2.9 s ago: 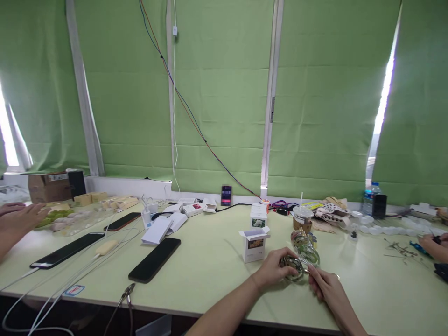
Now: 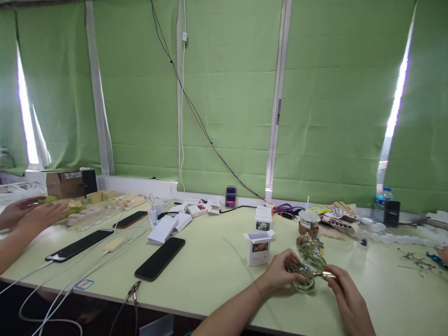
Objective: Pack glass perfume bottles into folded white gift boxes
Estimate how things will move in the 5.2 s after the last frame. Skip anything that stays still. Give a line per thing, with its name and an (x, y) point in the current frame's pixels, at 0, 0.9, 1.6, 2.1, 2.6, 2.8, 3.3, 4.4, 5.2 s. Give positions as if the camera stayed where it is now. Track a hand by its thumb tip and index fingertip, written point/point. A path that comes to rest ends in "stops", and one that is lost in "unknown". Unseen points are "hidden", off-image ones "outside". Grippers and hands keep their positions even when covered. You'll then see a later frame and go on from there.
glass perfume bottle with gold cap: (303, 276) (291, 272) (289, 272) (312, 254) (291, 261) (288, 262) (282, 266) (284, 260) (284, 262)
white gift box with yellow picture: (259, 249) (259, 249) (259, 249) (274, 267) (286, 279) stops
left hand: (309, 284)/(301, 265) (295, 275)/(286, 265) (247, 228)/(244, 228) (273, 262)/(264, 245) (287, 285)/(280, 269) (286, 282)/(276, 265) (286, 280)/(274, 264) (281, 269)/(263, 260) (272, 270)/(278, 264)
right hand: (329, 278)/(323, 270) (295, 264)/(291, 247) (297, 272)/(287, 252) (317, 258)/(316, 238) (302, 266)/(303, 249) (300, 266)/(296, 248) (294, 269)/(282, 256) (307, 252)/(305, 247) (298, 283)/(285, 262)

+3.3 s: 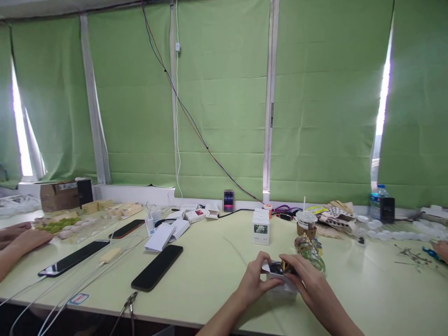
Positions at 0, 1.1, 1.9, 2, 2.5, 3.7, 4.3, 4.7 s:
left hand: (283, 283)/(272, 267) (278, 272)/(260, 264) (269, 273)/(275, 268) (271, 276)/(276, 269) (277, 285)/(277, 272) (274, 284)/(270, 260) (279, 293)/(278, 274) (279, 297)/(281, 268)
right hand: (291, 272)/(278, 259) (303, 253)/(301, 248) (296, 285)/(282, 265) (295, 274)/(285, 261) (293, 267)/(286, 261) (302, 256)/(296, 246) (299, 257)/(293, 250) (300, 259)/(292, 254)

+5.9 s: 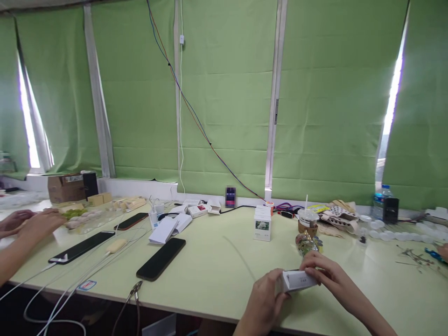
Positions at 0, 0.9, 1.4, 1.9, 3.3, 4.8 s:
white gift box with yellow picture: (297, 281) (299, 284) (299, 283) (299, 284) (299, 287) (302, 289)
left hand: (281, 295)/(284, 273) (290, 294)/(292, 282) (286, 295)/(289, 278) (288, 296)/(290, 276) (291, 299)/(291, 280) (290, 300)/(295, 282)

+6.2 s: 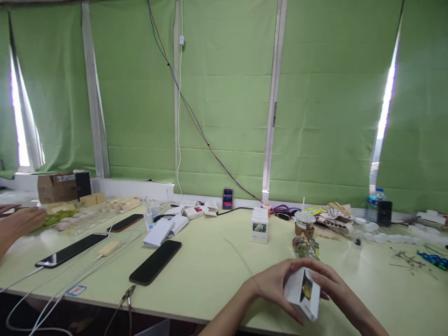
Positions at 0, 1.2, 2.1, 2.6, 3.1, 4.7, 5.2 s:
white gift box with yellow picture: (302, 292) (288, 271) (289, 269) (276, 262) (275, 260) (260, 237) (260, 236)
left hand: outside/(309, 269) (303, 303)/(288, 254) (303, 303)/(289, 250) (283, 270)/(275, 243) (271, 262)/(271, 248) unknown
right hand: (308, 271)/(297, 269) (293, 262)/(287, 243) (294, 259)/(291, 244) (287, 268)/(283, 254) (290, 268)/(287, 254) (264, 239)/(268, 233) (264, 239)/(268, 235)

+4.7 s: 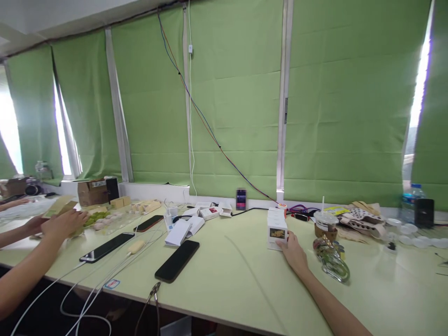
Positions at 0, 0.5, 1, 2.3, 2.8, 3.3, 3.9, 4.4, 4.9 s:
white gift box with pink picture: (209, 213) (209, 213) (209, 213) (212, 211) (237, 216) (260, 242) (251, 236) (261, 236) (254, 234)

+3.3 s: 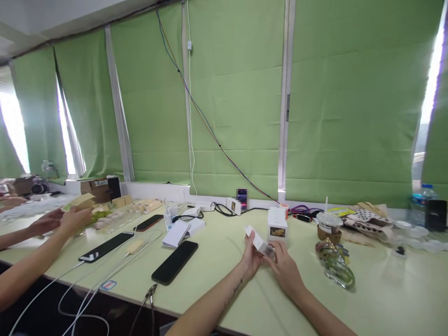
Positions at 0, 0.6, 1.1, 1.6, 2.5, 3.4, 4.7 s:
white gift box with pink picture: (260, 243) (251, 237) (261, 237) (254, 235) (273, 232) (277, 236) (246, 280)
left hand: (253, 229)/(257, 231) (246, 226)/(246, 227) (257, 233)/(254, 228) (251, 230)/(246, 224) (273, 253)/(268, 232) (262, 241)/(266, 235) (184, 237)/(172, 225)
right hand: (269, 253)/(268, 244) (267, 245)/(262, 243) (280, 250)/(277, 233) (274, 249)/(272, 240) (278, 241)/(276, 237) (282, 238)/(277, 239) (263, 261)/(257, 254)

